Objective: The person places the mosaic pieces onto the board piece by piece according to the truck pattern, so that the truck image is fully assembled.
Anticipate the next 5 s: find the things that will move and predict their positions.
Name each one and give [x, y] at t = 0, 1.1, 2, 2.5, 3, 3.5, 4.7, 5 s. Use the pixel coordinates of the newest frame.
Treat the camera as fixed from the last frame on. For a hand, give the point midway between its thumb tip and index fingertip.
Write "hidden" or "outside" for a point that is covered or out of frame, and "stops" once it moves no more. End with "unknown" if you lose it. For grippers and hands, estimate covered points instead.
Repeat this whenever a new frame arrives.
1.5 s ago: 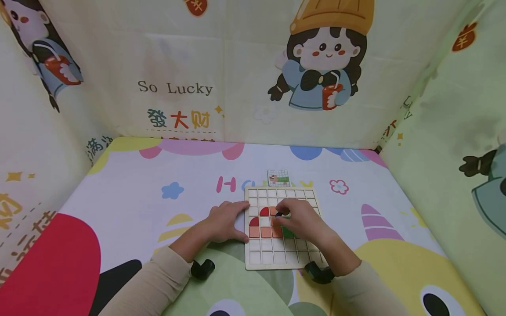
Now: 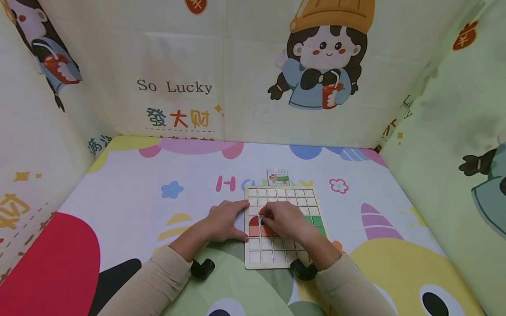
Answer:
right hand: [261, 221] [261, 222] [270, 217] [295, 220] [316, 232] [334, 243] stops

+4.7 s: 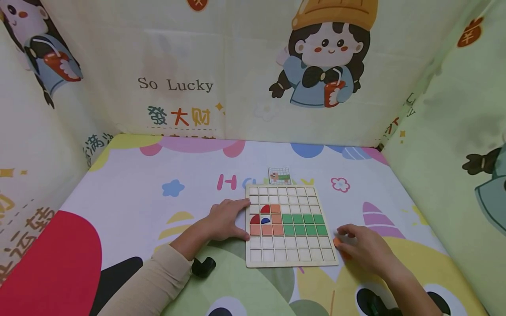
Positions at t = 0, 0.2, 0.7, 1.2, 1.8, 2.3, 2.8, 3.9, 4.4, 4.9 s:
orange round mosaic piece: [338, 242] [337, 241] [336, 240] [325, 239] [317, 240] [315, 240] stops
right hand: [338, 241] [337, 245] [337, 244] [326, 246] [318, 244] [315, 245] [315, 245] [321, 237] [333, 237] [340, 247]

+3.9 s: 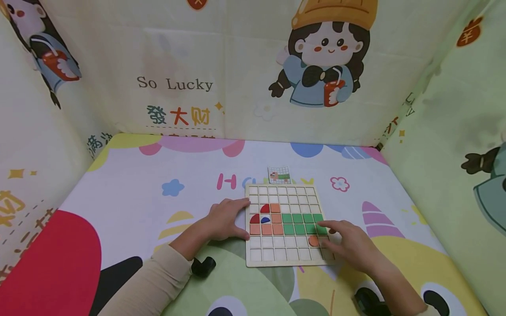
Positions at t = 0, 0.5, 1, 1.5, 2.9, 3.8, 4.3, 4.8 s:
orange round mosaic piece: hidden hidden hidden [345, 251] [342, 241] [310, 235] [291, 235] [276, 236]
right hand: [321, 236] [333, 237] [340, 246] [343, 248] [341, 245] [309, 240] [289, 239] [273, 240]

